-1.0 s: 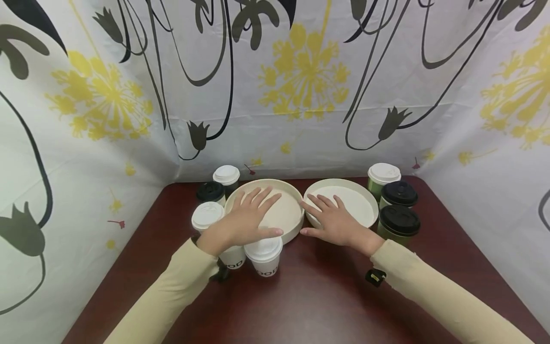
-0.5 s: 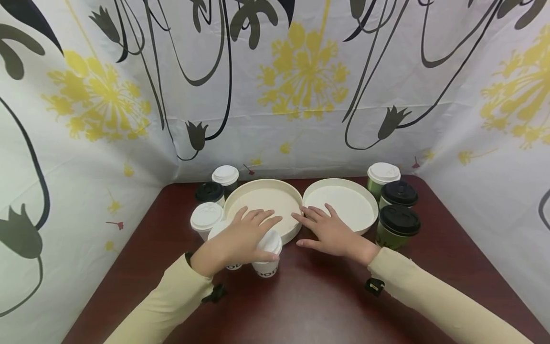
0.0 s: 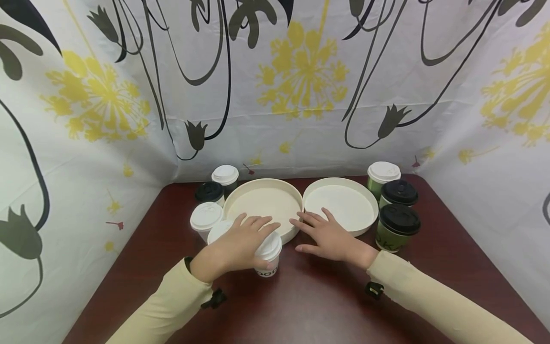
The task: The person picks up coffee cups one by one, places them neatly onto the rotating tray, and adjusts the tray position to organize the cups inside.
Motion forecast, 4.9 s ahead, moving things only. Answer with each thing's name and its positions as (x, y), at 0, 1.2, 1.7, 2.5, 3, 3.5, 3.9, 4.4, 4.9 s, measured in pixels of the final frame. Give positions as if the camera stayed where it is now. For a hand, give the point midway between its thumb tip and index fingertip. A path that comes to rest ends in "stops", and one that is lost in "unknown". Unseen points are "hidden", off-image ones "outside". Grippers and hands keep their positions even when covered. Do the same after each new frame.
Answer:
white lidded coffee cup with black lettering: (266, 254) (266, 254) (266, 253) (268, 251) (270, 245) (272, 241) (273, 237) (272, 231) (270, 224)
left hand: (282, 245) (276, 249) (274, 248) (276, 245) (279, 239) (280, 233) (280, 229) (280, 223) (278, 217)

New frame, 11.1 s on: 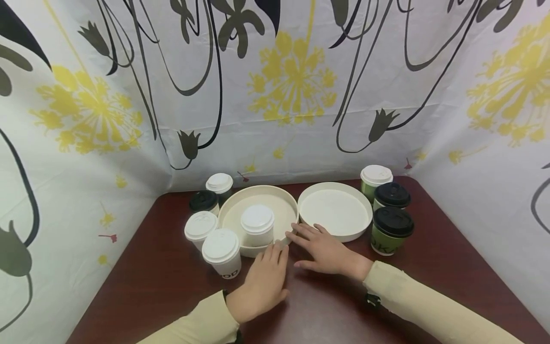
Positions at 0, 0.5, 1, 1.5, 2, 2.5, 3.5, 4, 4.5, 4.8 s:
white lidded coffee cup with black lettering: (258, 226) (257, 226) (255, 227) (250, 227) (247, 226) (246, 226) (239, 224) (237, 223) stops
left hand: (293, 270) (291, 269) (289, 268) (286, 267) (290, 267) (290, 267) (279, 263) (289, 264) (287, 264) (284, 264)

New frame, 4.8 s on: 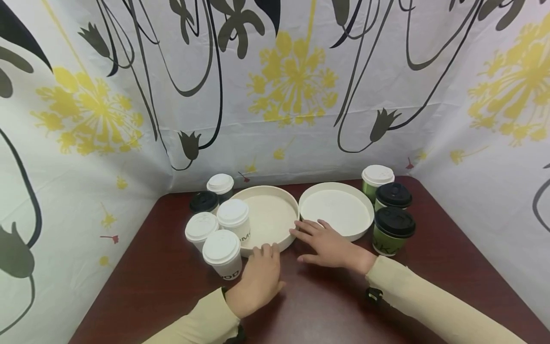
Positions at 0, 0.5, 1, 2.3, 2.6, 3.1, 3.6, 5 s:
white lidded coffee cup with black lettering: (223, 255) (223, 255) (223, 255) (226, 255) (226, 256) (233, 258) (240, 255) (249, 250)
left hand: (285, 265) (283, 260) (248, 242) (235, 251) (235, 251) (243, 252) (251, 248) (260, 238)

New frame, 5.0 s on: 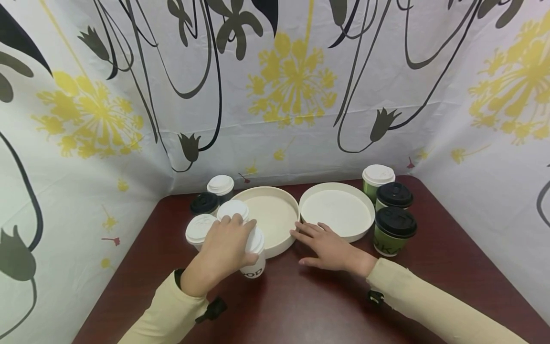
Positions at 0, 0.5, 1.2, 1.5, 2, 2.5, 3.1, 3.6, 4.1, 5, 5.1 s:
white lidded coffee cup with black lettering: (248, 251) (251, 247) (255, 238) (258, 233) (261, 227) (260, 222) (261, 222) (262, 223) (263, 226) stops
left hand: (259, 240) (260, 237) (264, 228) (266, 224) (267, 218) (268, 214) (268, 212) (270, 215) (271, 217) stops

